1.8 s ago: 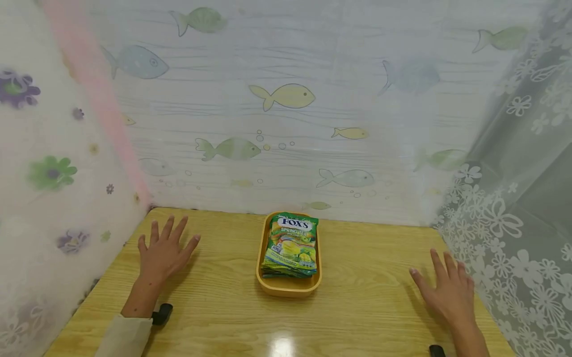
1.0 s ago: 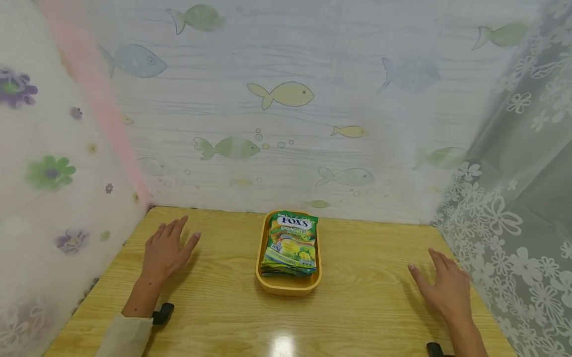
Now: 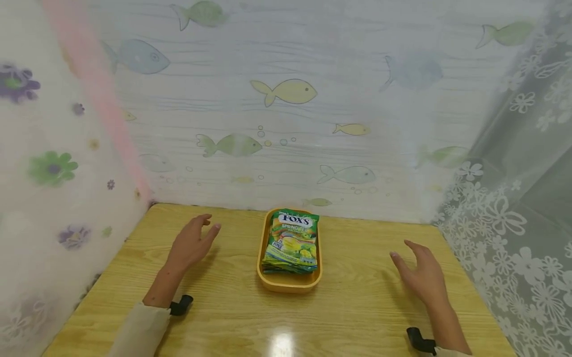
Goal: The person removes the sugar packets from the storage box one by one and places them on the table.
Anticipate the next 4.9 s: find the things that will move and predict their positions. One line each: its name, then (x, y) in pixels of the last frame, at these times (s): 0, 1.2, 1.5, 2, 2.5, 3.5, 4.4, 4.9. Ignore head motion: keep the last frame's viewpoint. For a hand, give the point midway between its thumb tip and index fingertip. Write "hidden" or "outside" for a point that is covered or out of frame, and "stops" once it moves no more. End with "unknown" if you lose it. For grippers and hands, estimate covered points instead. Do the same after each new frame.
left hand: (213, 220) (252, 221) (258, 221) (264, 222) stops
right hand: (395, 249) (354, 229) (341, 226) (317, 222) (311, 224) (306, 231) (306, 232) (311, 229)

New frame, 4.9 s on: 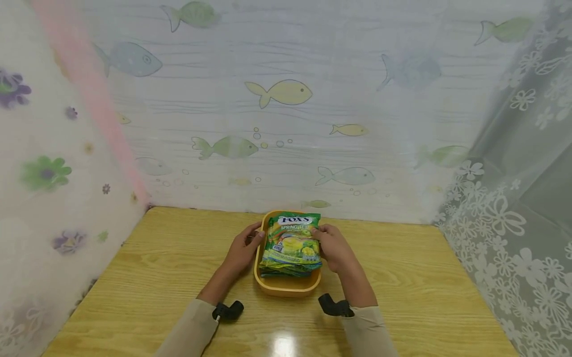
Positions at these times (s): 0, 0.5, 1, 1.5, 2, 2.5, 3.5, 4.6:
green Fox's candy packet: (296, 240) (304, 234) (319, 231) (332, 229) (340, 231) (346, 234) (342, 239) (341, 239)
right hand: (309, 232) (320, 226) (335, 223) (349, 221) (355, 223) (359, 226) (355, 231) (357, 232)

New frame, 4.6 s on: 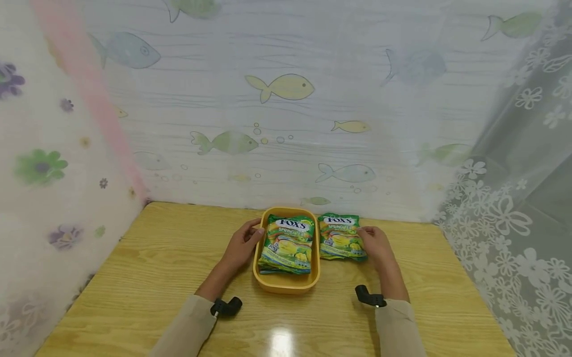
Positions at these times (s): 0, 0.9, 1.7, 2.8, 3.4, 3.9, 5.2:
right hand: (357, 230) (349, 222) (329, 224) (299, 237) (298, 235) (295, 238) (297, 232)

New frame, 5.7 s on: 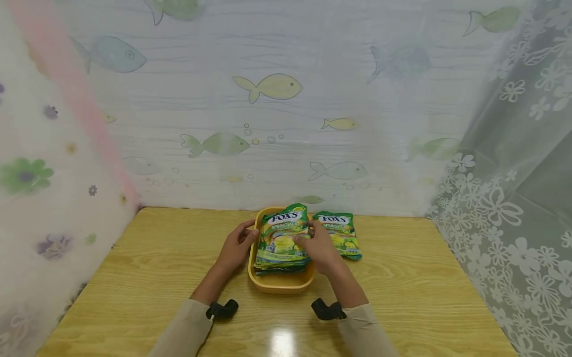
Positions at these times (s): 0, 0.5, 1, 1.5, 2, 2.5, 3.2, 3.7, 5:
green Fox's candy packet: (283, 236) (296, 225) (302, 222) (312, 222) (323, 223) (335, 223) (355, 224) (364, 226) (383, 227)
right hand: (299, 228) (312, 220) (319, 218) (328, 219) (338, 220) (349, 220) (370, 220) (380, 222) (401, 225)

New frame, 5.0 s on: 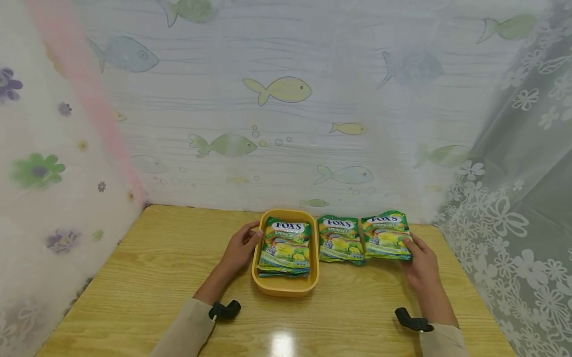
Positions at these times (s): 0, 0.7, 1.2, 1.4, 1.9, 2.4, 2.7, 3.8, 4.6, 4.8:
right hand: (405, 234) (404, 239) (406, 240) (407, 239) (405, 235) (388, 228) (371, 225) (337, 222) (316, 221) (311, 221)

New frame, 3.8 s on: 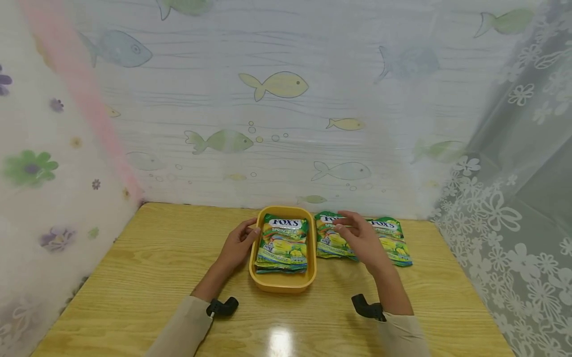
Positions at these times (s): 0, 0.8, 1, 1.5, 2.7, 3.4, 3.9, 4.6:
right hand: (334, 219) (314, 218) (308, 218) (298, 219) (288, 222) (299, 222) (296, 223) (286, 227)

